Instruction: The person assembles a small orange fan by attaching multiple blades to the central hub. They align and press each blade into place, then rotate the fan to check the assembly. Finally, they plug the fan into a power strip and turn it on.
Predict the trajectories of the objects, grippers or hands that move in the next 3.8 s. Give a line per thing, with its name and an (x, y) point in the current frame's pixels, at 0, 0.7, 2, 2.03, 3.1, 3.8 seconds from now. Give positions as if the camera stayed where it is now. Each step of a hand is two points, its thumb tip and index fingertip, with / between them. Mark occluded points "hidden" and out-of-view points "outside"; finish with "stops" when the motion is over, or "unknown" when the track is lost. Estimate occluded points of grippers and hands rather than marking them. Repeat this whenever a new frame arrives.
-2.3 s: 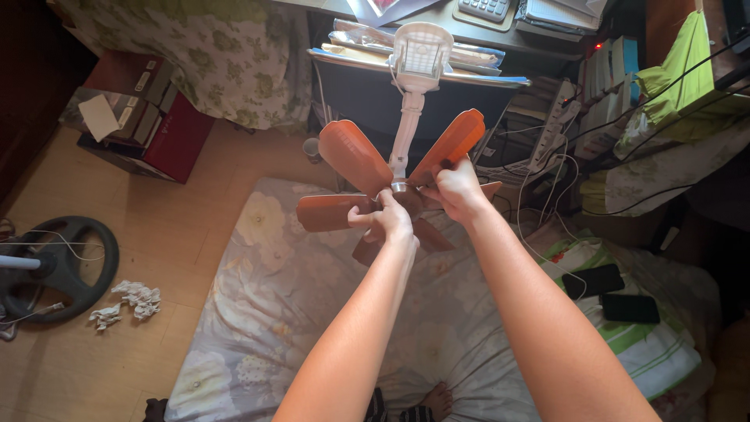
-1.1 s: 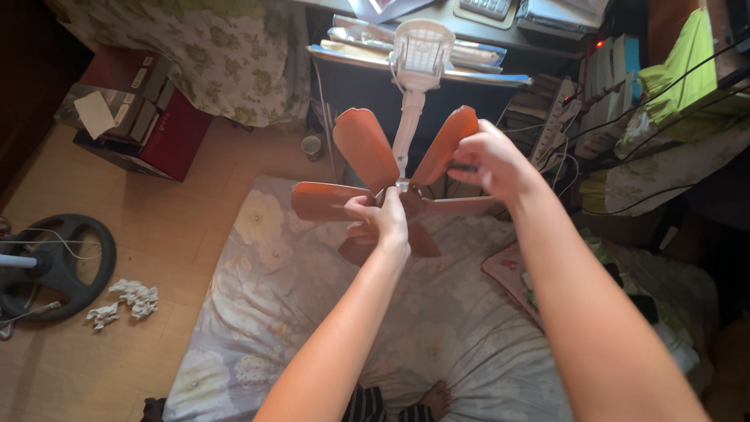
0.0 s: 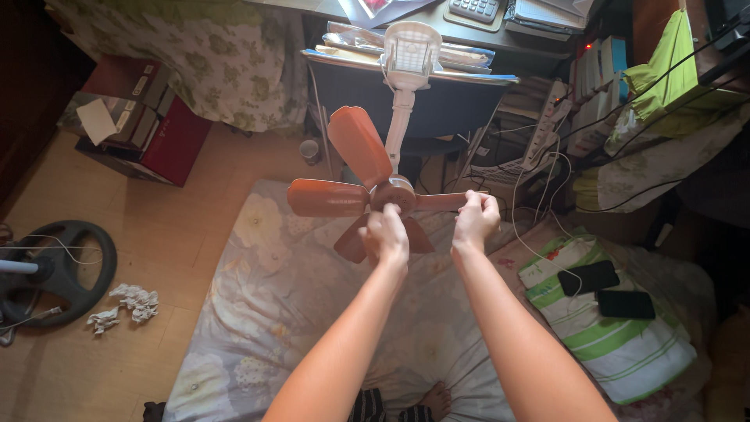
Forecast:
small orange clip fan with white arm: (393, 197) (458, 113) stops
detachable orange fan blade: hidden (389, 253) (385, 242) (385, 241) hidden (442, 254)
left hand: (394, 209)/(393, 220) (390, 266)/(388, 269) (377, 265)/(389, 250) (377, 263)/(388, 249) (399, 268)/(397, 254) (398, 234)/(384, 239)
right hand: (471, 192)/(467, 200) (440, 254)/(433, 250) (409, 244)/(401, 231) (409, 244)/(401, 231) (415, 233)/(423, 234) (447, 241)/(447, 246)

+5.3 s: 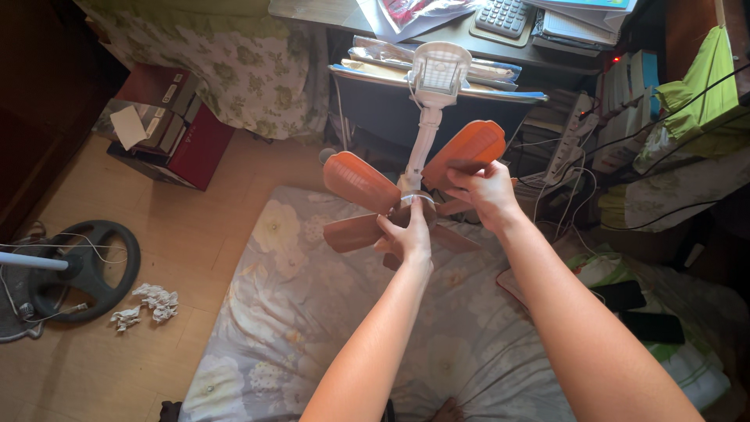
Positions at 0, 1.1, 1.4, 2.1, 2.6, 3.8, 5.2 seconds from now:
detachable orange fan blade: (465, 154) (469, 167) (468, 166) (457, 159) (442, 153) (455, 155) (444, 148)
left hand: (418, 199)/(383, 211) (438, 205)/(389, 205) (435, 204)/(390, 206) (432, 206)/(382, 207) (431, 198)/(385, 208) (430, 196)/(388, 212) (422, 185)/(415, 182)
right hand: (451, 173)/(454, 163) (454, 182)/(449, 173) (451, 181)/(449, 172) (447, 183)/(446, 170) (436, 178)/(437, 169) (461, 178)/(477, 153) (451, 178)/(423, 181)

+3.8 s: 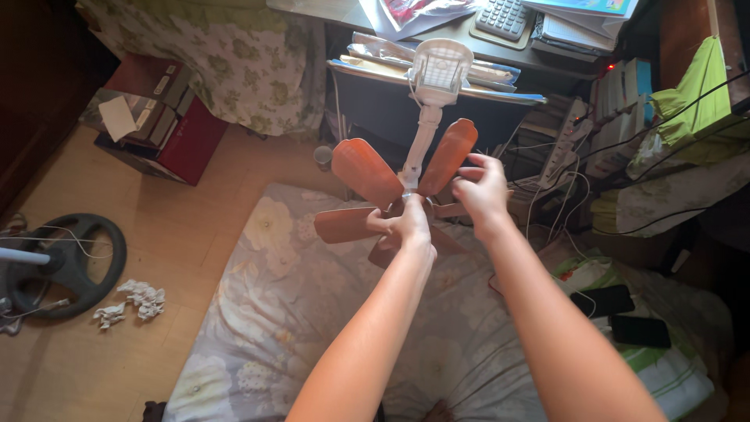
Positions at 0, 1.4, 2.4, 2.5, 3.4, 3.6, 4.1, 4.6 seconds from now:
detachable orange fan blade: (448, 157) (437, 150) (426, 148) (427, 149) (425, 152) (427, 152) (428, 152) (374, 163)
left hand: (423, 198)/(380, 213) (415, 187)/(408, 184) (411, 186)/(404, 182) (411, 187)/(404, 183) (403, 174)/(404, 175) (405, 173)/(402, 176) (407, 174)/(400, 178) (390, 207)/(378, 217)
right hand: (454, 181)/(469, 156) (444, 181)/(416, 183) (431, 184)/(426, 178) (431, 184)/(425, 178) (433, 175)/(419, 170) (432, 178)/(424, 175) (430, 180)/(424, 176) (436, 197)/(444, 192)

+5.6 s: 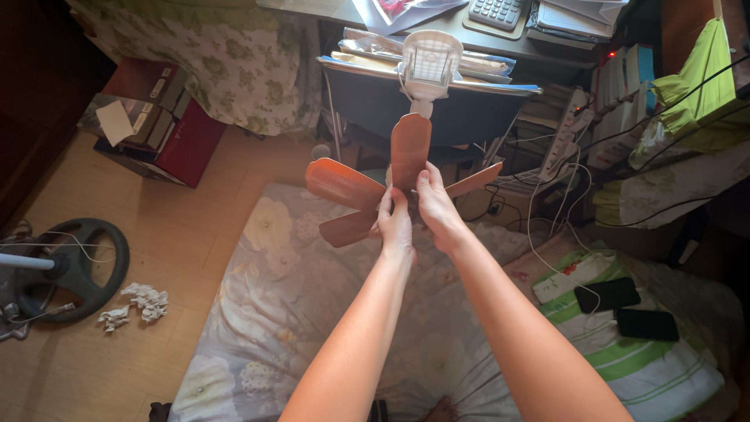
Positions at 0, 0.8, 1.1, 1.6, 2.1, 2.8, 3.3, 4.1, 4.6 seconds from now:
detachable orange fan blade: (345, 185) (340, 179) (339, 186) (343, 192) (344, 222) (342, 224) (347, 227) (377, 243) hidden
left hand: (398, 188)/(400, 182) (394, 183)/(398, 183) (392, 185)/(399, 183) (385, 194)/(390, 189) (409, 182)/(403, 175) (395, 186)/(399, 183) (406, 185)/(401, 184) (422, 194)/(403, 179) (406, 186)/(407, 184)
right hand: (425, 170)/(419, 160) (417, 165)/(416, 166) (418, 175)/(418, 164) (439, 207)/(434, 203) (431, 179)/(412, 184) (423, 179)/(418, 177) (422, 179)/(418, 175) (440, 191)/(443, 176) (438, 168)/(426, 168)

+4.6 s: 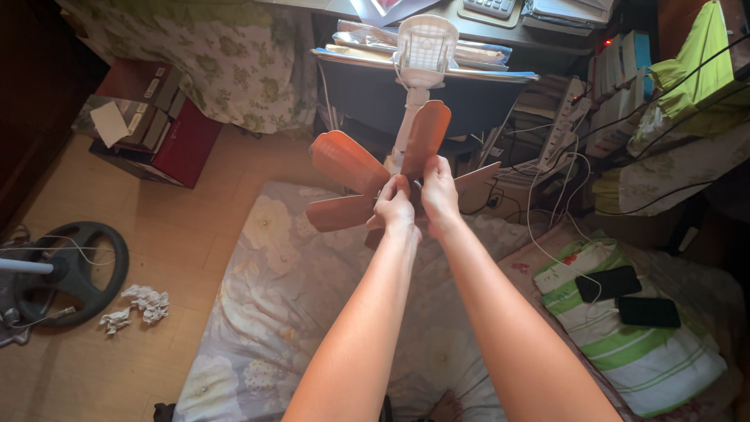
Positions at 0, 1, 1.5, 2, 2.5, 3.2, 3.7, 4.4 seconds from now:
left hand: (401, 175)/(403, 173) (388, 187)/(386, 176) (410, 194)/(385, 188) (404, 178)/(402, 175) (392, 180)/(398, 172) (388, 181)/(387, 174) (402, 196)/(379, 194) (390, 171)/(391, 167)
right hand: (433, 156)/(420, 156) (452, 193)/(452, 185) (432, 176)/(423, 175) (422, 167)/(424, 162) (412, 166)/(416, 164) (448, 193)/(448, 185) (426, 176)/(416, 175) (415, 167)/(413, 167)

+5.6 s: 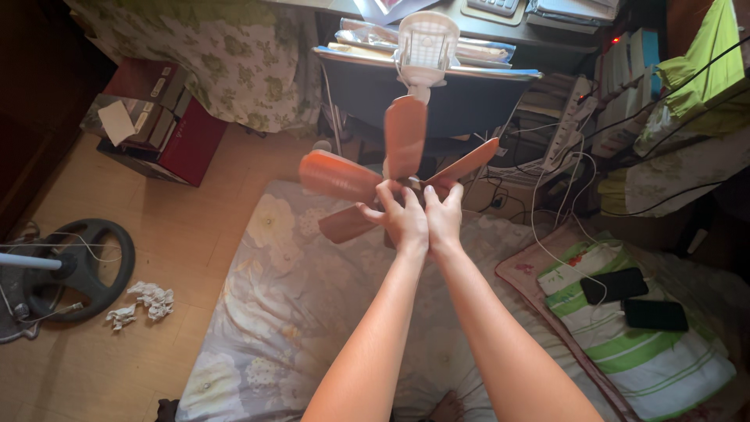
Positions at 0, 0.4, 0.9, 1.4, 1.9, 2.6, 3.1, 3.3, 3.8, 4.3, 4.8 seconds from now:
white fan power plug with cord: hidden hidden hidden hidden hidden hidden hidden hidden (482, 159) (466, 156) (464, 162)
left hand: (404, 189)/(391, 182) (416, 194)/(404, 179) (401, 185)/(405, 175) (404, 180)/(406, 175) (403, 181)/(406, 176) (410, 188)/(410, 193) (474, 150)/(481, 153) (485, 147)/(482, 158) (476, 157)/(482, 166) (469, 164)/(465, 169) (469, 173)/(470, 177)
right hand: (430, 187)/(439, 178) (436, 185)/(453, 175) (428, 171)/(426, 155) (429, 162)/(432, 158) (430, 167)/(433, 163) (441, 176)/(445, 166) (518, 147)/(517, 144) (523, 155)/(520, 151) (537, 155)/(530, 151) (479, 153)/(477, 141) (465, 166)/(461, 153)

